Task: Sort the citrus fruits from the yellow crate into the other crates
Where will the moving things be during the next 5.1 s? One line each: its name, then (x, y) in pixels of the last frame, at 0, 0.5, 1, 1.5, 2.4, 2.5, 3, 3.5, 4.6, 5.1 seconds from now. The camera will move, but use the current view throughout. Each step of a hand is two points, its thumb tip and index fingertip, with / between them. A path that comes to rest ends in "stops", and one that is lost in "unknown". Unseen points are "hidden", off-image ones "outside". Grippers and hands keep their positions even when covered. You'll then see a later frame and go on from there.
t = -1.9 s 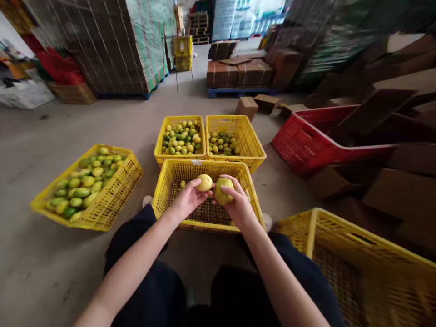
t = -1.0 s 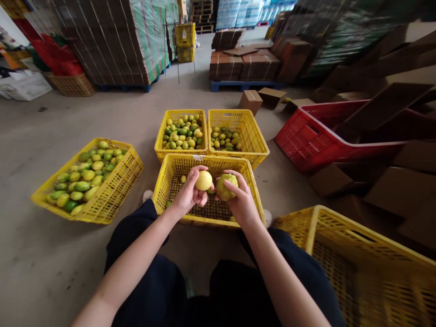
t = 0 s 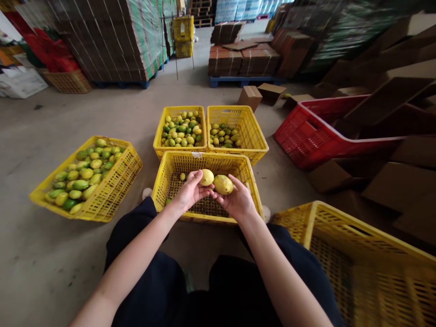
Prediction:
small pale yellow lemon: (206, 177) (207, 177) (206, 177) (207, 176) (205, 173) (206, 174) (205, 170) (202, 172) (198, 173) (193, 178)
large bumpy green-yellow lemon: (223, 184) (223, 185) (223, 185) (223, 185) (226, 174) (225, 174) (224, 174) (220, 177) (214, 181) (219, 186)
left hand: (204, 169)/(203, 175) (206, 170)/(202, 175) (205, 169)/(203, 175) (205, 170)/(206, 173) (212, 182)/(201, 168) (213, 183)/(203, 168) (202, 174)/(200, 164) (205, 176)/(204, 167) (203, 174)/(201, 166) (194, 163)/(196, 172)
right hand: (224, 174)/(216, 179) (223, 176)/(215, 179) (224, 176)/(216, 179) (224, 176)/(217, 179) (216, 182)/(229, 168) (217, 182)/(228, 167) (223, 179)/(226, 164) (225, 177)/(223, 171) (221, 178)/(218, 177) (220, 173)/(218, 177)

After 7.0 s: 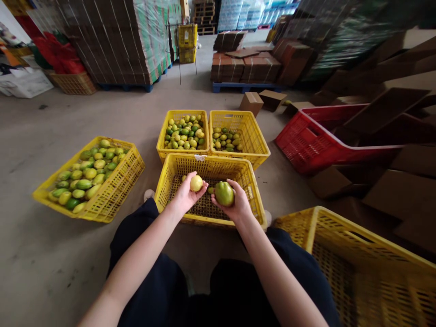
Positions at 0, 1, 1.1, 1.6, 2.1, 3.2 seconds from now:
small pale yellow lemon: (196, 183) (199, 180) (199, 174) (204, 174) (199, 179) (199, 182)
large bumpy green-yellow lemon: (224, 193) (220, 186) (223, 180) (226, 179) (229, 186) (227, 189)
left hand: (195, 173)/(200, 176) (197, 175)/(199, 172) (205, 176)/(199, 167) (208, 177)/(203, 165) (196, 170)/(204, 169) (197, 172)/(204, 175)
right hand: (224, 180)/(221, 183) (220, 179)/(222, 177) (214, 184)/(224, 172) (221, 181)/(227, 168) (236, 171)/(223, 173) (228, 178)/(222, 175)

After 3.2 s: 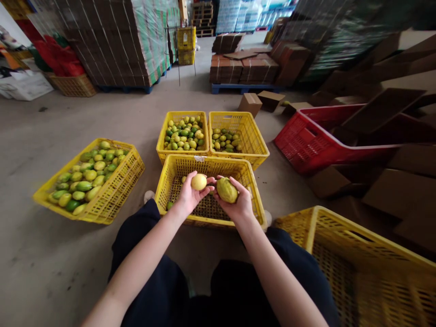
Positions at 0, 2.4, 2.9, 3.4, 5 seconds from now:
left hand: (197, 173)/(204, 176) (185, 201)/(182, 200) (180, 201)/(178, 198) (179, 201)/(179, 199) unknown
right hand: (227, 178)/(221, 176) (233, 183)/(233, 184) (224, 193)/(226, 190) (225, 197)/(224, 194) (244, 185)/(235, 188)

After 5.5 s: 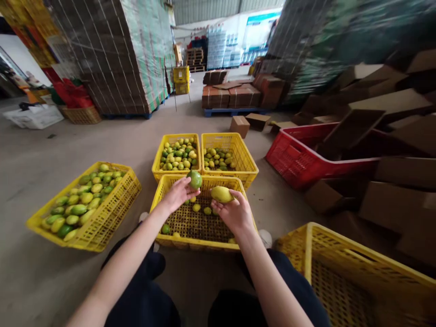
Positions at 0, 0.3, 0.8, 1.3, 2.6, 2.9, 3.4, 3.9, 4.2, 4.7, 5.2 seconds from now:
round green citrus fruit: (195, 180) (193, 182) (190, 183) (195, 186) (197, 185) (201, 192) (198, 193) (198, 187) (200, 188) (190, 195) (194, 195)
elongated yellow lemon: (221, 194) (218, 194) (215, 198) (213, 191) (214, 193) (217, 191) (217, 194) (213, 193) (216, 193) (217, 201) (213, 204)
left hand: (191, 179)/(192, 180) (188, 177)/(191, 184) (181, 178)/(194, 186) (200, 195)/(193, 180) (194, 184)/(197, 184) (207, 202)/(198, 186) (203, 200)/(194, 188) (201, 194)/(195, 182) (196, 190)/(198, 185) (190, 181)/(195, 188) (189, 181)/(197, 183)
right hand: (227, 191)/(220, 190) (219, 192)/(217, 189) (215, 192)/(212, 192) (207, 197)/(219, 185) (216, 190)/(216, 187) (211, 193)/(222, 185) (209, 196)/(222, 189) (208, 196)/(217, 187) (221, 190)/(218, 186) (220, 186)/(215, 192) (212, 191)/(212, 194)

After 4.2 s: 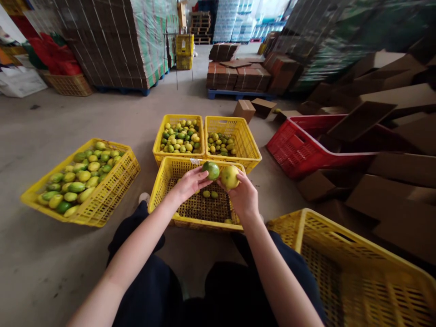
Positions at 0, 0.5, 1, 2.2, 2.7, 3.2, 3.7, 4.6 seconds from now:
round green citrus fruit: (211, 171) (200, 177) (204, 177) (199, 183) (197, 180) (198, 184) (201, 182) (200, 180)
elongated yellow lemon: (230, 176) (230, 185) (226, 187) (225, 193) stops
left hand: (208, 172)/(210, 167) (201, 163)/(207, 171) (200, 163)/(208, 165) (192, 168)/(202, 173) (194, 167)/(200, 173) (202, 172)/(202, 175) (201, 168)/(205, 174) (197, 169)/(206, 173)
right hand: (236, 174)/(232, 169) (235, 170)/(227, 176) (227, 174)/(224, 178) (223, 179)/(220, 182) (220, 178)/(217, 181) (221, 177)/(219, 178) (223, 174)/(221, 178) (223, 179)/(219, 180)

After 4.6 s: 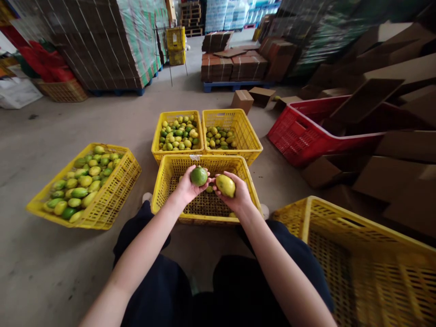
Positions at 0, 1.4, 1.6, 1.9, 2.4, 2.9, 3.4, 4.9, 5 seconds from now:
round green citrus fruit: (199, 176) (200, 168) (205, 167) (208, 168) (206, 168) (198, 171) (198, 175) (196, 182) (196, 182)
elongated yellow lemon: (225, 185) (221, 175) (226, 170) (227, 169) (224, 171) (225, 178) (228, 182) (228, 187) (227, 186)
left hand: (196, 166)/(204, 169) (203, 163)/(200, 162) (215, 176)/(204, 160) (216, 176)/(206, 162) (206, 162)/(205, 163) (193, 166)/(205, 164) (197, 162)/(204, 167) stops
right hand: (223, 174)/(218, 175) (219, 172)/(227, 169) (216, 176)/(228, 164) (219, 175)/(231, 164) (227, 168)/(232, 166) (228, 170)/(221, 171) (230, 165)/(221, 171) (230, 173)/(221, 178) (230, 173)/(220, 178)

